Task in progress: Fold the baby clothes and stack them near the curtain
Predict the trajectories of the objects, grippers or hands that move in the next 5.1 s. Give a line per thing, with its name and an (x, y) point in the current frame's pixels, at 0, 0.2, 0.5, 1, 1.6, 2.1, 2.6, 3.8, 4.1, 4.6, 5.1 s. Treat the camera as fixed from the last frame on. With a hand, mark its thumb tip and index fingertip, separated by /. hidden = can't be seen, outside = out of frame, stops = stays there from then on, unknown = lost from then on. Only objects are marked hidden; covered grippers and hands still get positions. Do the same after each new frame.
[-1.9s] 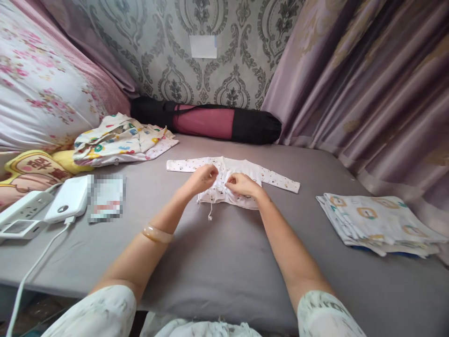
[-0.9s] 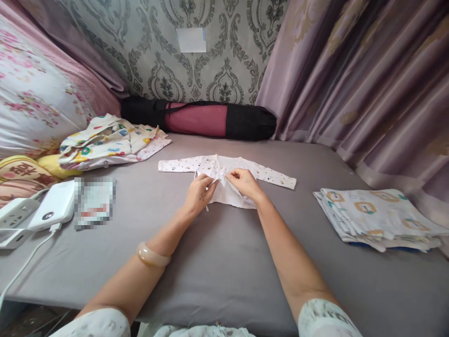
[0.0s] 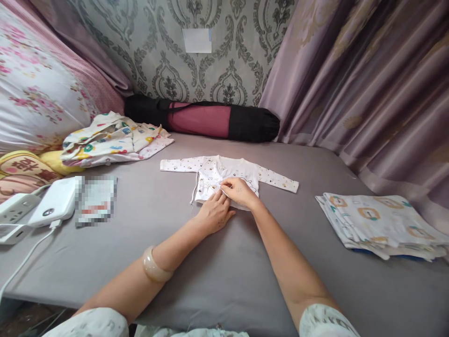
left hand: (235, 212)/(233, 200) (235, 216)/(232, 206) (220, 206)/(223, 201) (199, 198)/(201, 190) (201, 197)/(205, 199) (194, 201)/(201, 202) (195, 204)/(198, 205) (258, 218)/(257, 218) (254, 216)/(256, 219) (246, 197)/(250, 197) (192, 183)/(190, 188)
right hand: (223, 187)/(221, 191) (224, 188)/(220, 193) (229, 186)/(225, 191) (255, 210)/(256, 200) (255, 206)/(252, 198) (260, 210)/(254, 202) (261, 212)/(255, 209) (260, 167)/(257, 168) (255, 166)/(256, 167) (250, 161)/(248, 160) (222, 170)/(225, 167)

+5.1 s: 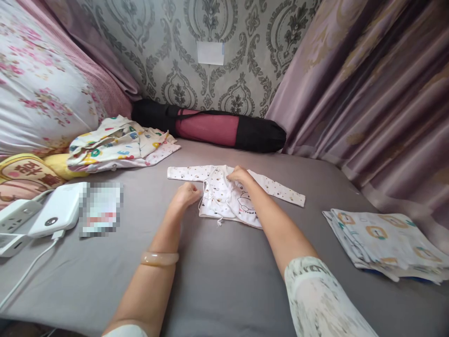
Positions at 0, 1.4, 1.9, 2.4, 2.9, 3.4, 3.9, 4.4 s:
left hand: (201, 194)/(198, 199) (213, 202)/(212, 201) (214, 199)/(214, 200) (215, 199)/(223, 198) (228, 185)/(226, 184) (229, 184)/(228, 178) (244, 194)/(245, 187) (244, 205)/(242, 191)
right hand: (230, 180)/(232, 177) (211, 176)/(219, 168) (229, 168)/(227, 169) (233, 201)/(228, 197) (225, 212)/(223, 200) (225, 219)/(224, 207) (249, 189)/(250, 183) (247, 204)/(248, 192)

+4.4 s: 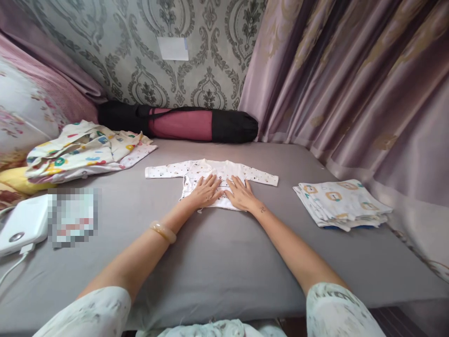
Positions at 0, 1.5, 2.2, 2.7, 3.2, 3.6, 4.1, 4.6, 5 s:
left hand: (223, 192)/(221, 180) (235, 196)/(236, 191) (242, 176)/(243, 170) (247, 178)/(244, 167) (247, 179)/(243, 168) (225, 175)/(222, 167) (208, 180)/(208, 175) stops
right hand: (226, 190)/(227, 180) (272, 181)/(274, 176) (270, 164)/(271, 165) unknown

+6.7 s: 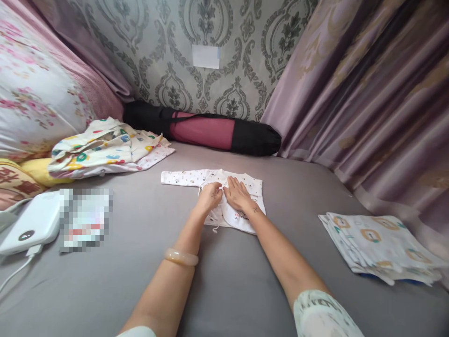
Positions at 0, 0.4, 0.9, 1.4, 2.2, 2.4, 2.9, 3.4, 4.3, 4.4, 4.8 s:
left hand: (220, 191)/(223, 186) (206, 179)/(209, 177) (187, 175)/(191, 174) (186, 175)/(189, 174) unknown
right hand: (224, 187)/(228, 178) (220, 182)/(224, 175) (212, 183)/(212, 179) (196, 192)/(198, 190) (189, 206)/(189, 208) (187, 212)/(187, 214) (205, 189)/(207, 198) (216, 183)/(219, 174) (205, 176)/(205, 175) (204, 176)/(205, 175) (202, 179)/(204, 175)

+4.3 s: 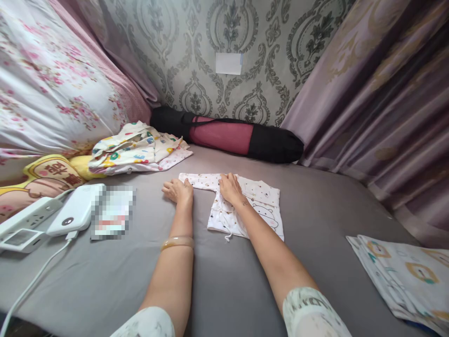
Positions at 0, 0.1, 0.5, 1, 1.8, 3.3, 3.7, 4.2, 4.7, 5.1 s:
left hand: (186, 180)/(180, 181) (187, 181)/(180, 181) (185, 174)/(183, 175) (195, 166)/(200, 162) (242, 175)/(239, 179) (221, 182)/(225, 176) (223, 188)/(223, 186) (214, 189)/(216, 188) (222, 185)/(226, 181) (229, 192)/(236, 190)
right hand: (220, 181)/(220, 180) (219, 181)/(219, 180) (217, 184)/(219, 180) (213, 185)/(218, 175) (249, 179)/(240, 181) (263, 187)/(262, 179) (229, 189)/(227, 181) (221, 186)/(221, 177) (232, 184)/(236, 175) (236, 193)/(237, 184)

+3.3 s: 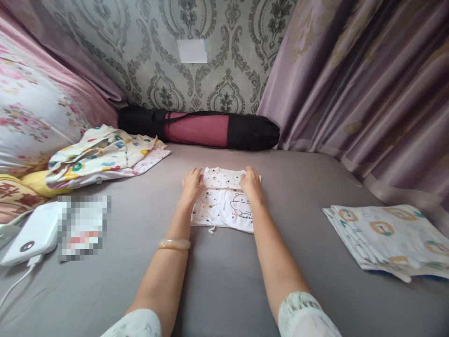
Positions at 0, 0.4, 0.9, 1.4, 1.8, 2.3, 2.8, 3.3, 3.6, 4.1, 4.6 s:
left hand: (201, 177)/(205, 170) (204, 182)/(205, 180) (195, 184)/(198, 183) (202, 180)/(207, 175) (211, 186)/(218, 182) (217, 184)/(222, 180) (226, 178)/(226, 172) (228, 181)/(226, 173) (223, 180)/(216, 171) (218, 178)/(213, 170) (229, 190)/(231, 180)
right hand: (244, 175)/(243, 168) (209, 182)/(208, 175) (202, 181)/(202, 172) (212, 177)/(216, 167) (217, 185)/(218, 177) (223, 183)/(226, 175) (231, 182)/(232, 173) (233, 182)/(232, 176) (236, 180)/(240, 173) (241, 180)/(245, 173) (235, 191)/(232, 180)

